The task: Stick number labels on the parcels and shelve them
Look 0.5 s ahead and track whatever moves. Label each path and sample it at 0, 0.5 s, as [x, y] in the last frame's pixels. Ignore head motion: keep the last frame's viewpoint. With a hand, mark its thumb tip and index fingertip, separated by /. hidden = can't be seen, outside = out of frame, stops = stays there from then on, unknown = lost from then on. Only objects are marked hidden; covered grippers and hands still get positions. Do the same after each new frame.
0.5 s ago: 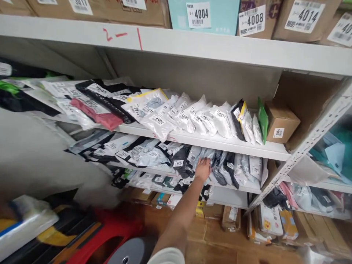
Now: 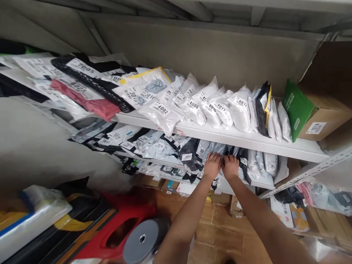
right hand: [223, 163]/[222, 159] [230, 161]/[230, 162]

